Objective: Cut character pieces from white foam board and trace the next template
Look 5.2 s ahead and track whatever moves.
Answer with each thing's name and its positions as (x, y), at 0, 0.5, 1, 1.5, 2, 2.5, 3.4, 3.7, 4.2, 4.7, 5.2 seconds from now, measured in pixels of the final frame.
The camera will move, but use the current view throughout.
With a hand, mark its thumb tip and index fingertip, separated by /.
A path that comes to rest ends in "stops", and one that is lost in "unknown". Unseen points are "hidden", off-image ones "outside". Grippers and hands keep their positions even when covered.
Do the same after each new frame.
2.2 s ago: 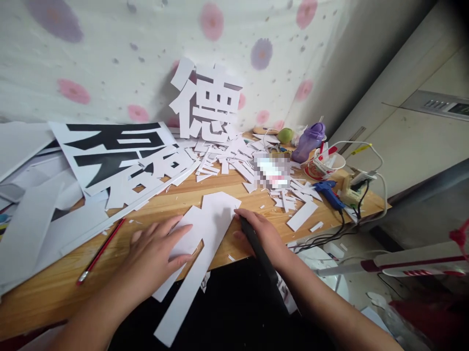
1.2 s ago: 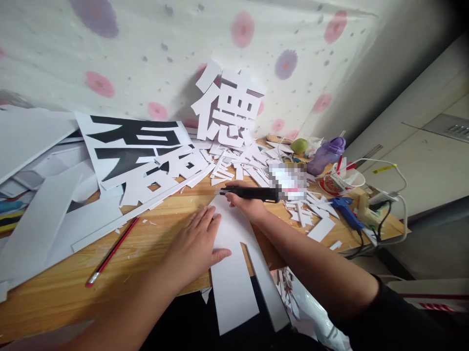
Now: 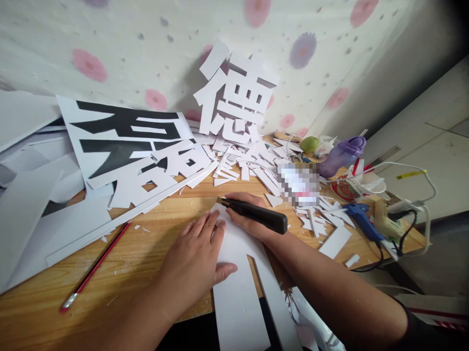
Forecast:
black utility knife: (254, 214) (253, 219) (257, 226) (264, 228) (273, 234) (283, 236) (299, 237) (298, 231) (259, 209) (254, 211) (253, 217)
right hand: (227, 211)/(225, 199) (227, 214)/(222, 203) (234, 221)/(226, 208) (240, 226)/(231, 213) (247, 231)/(237, 217) (255, 236)/(243, 221) (270, 242)/(256, 231) (273, 240)/(259, 227) (231, 210)/(228, 196) (229, 211)/(226, 199) (229, 215)/(225, 204)

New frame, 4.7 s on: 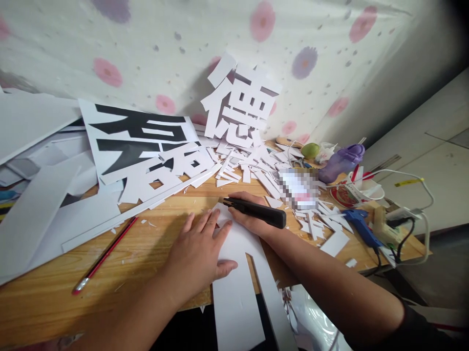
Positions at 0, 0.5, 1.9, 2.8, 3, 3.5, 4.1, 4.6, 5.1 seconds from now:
black utility knife: (254, 211) (252, 216) (270, 231) (289, 237) (293, 237) (318, 212) (273, 227) stops
right hand: (230, 210)/(228, 198) (230, 214)/(227, 203) (247, 230)/(237, 217) (263, 239)/(252, 227) (267, 240)/(254, 228) (279, 212)/(272, 198) (249, 218)/(249, 206) stops

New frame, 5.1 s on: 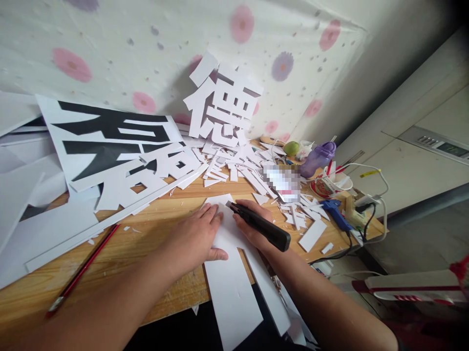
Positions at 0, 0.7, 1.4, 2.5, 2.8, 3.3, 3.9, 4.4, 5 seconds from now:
white foam board piece with long slot: (236, 258) (235, 258) (235, 258) (236, 257) (237, 261) (225, 252) (184, 249) (190, 238) (186, 238)
black utility knife: (259, 224) (257, 228) (267, 243) (275, 250) (287, 250) (283, 265) (315, 256) (305, 281) (295, 276)
left hand: (224, 256)/(221, 215) (225, 254)/(221, 214) (227, 254)/(221, 215) (225, 253)/(223, 215) (229, 254)/(226, 216) (217, 243)/(219, 216) (197, 220)/(224, 215) (228, 255)/(231, 242) (222, 249)/(238, 237)
right hand: (236, 216)/(235, 204) (236, 220)/(232, 209) (243, 233)/(238, 222) (247, 240)/(244, 226) (256, 239)/(256, 226) (255, 241)/(257, 226) (281, 240)/(281, 225) (266, 257)/(266, 245) (261, 254)/(260, 241)

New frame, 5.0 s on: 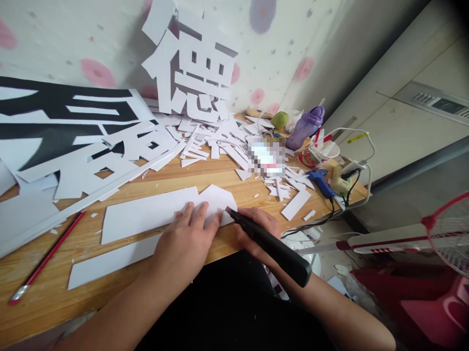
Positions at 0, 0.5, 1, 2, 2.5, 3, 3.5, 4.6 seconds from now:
white foam board piece with long slot: (158, 220) (158, 221) (161, 220) (161, 221) (159, 221) (159, 221) (165, 220) (198, 206)
black utility knife: (269, 244) (268, 249) (264, 265) (267, 254) (263, 253) (279, 279) (273, 215) (251, 230)
left hand: (199, 226)/(217, 215) (200, 227)/(218, 216) (200, 227)/(216, 215) (202, 227)/(218, 214) (202, 227)/(217, 215) (203, 226)/(216, 214) (169, 242)/(163, 222) (197, 239)/(197, 219)
right hand: (237, 228)/(236, 215) (237, 230)/(235, 218) (238, 238)/(232, 226) (238, 232)/(235, 219) (235, 232)/(230, 219) (246, 252)/(241, 239) (244, 209)/(243, 201) (216, 227)/(217, 212)

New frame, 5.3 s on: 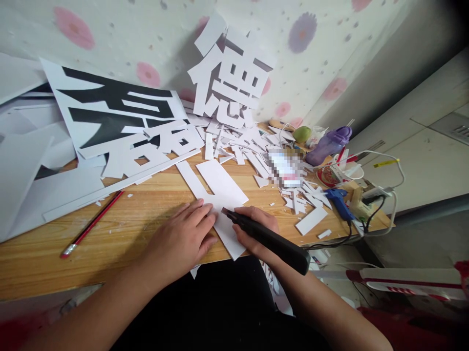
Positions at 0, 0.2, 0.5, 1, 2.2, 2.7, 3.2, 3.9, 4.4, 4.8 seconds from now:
black utility knife: (267, 238) (267, 238) (267, 236) (265, 246) (294, 283) (303, 236) (270, 234) (272, 244) (267, 202) (266, 201)
right hand: (234, 227)/(234, 215) (234, 227)/(233, 215) (234, 228)/(233, 215) (234, 233)/(229, 218) (259, 261)/(252, 244) (265, 229)/(265, 212) (238, 226)/(235, 212) (239, 234)/(237, 222) (243, 214)/(237, 202) (241, 214)/(236, 202)

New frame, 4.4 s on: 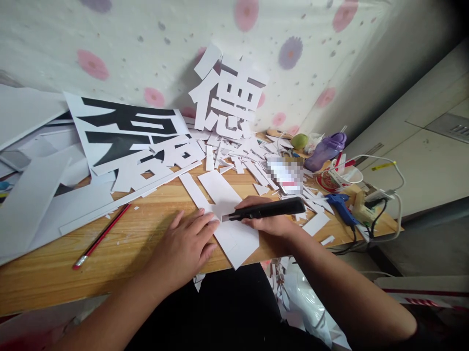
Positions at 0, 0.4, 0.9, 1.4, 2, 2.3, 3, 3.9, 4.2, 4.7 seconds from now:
black utility knife: (265, 210) (264, 209) (265, 211) (266, 213) (284, 220) (295, 228) (278, 226) (287, 232) (292, 232) (305, 237)
right hand: (242, 223)/(237, 211) (241, 223)/(237, 210) (242, 226)/(234, 212) (246, 229)/(234, 215) (266, 236)/(251, 220) (274, 241)/(261, 225) (252, 231)/(247, 218) (262, 238)/(251, 224) (270, 242)/(257, 225) (281, 247)/(268, 231)

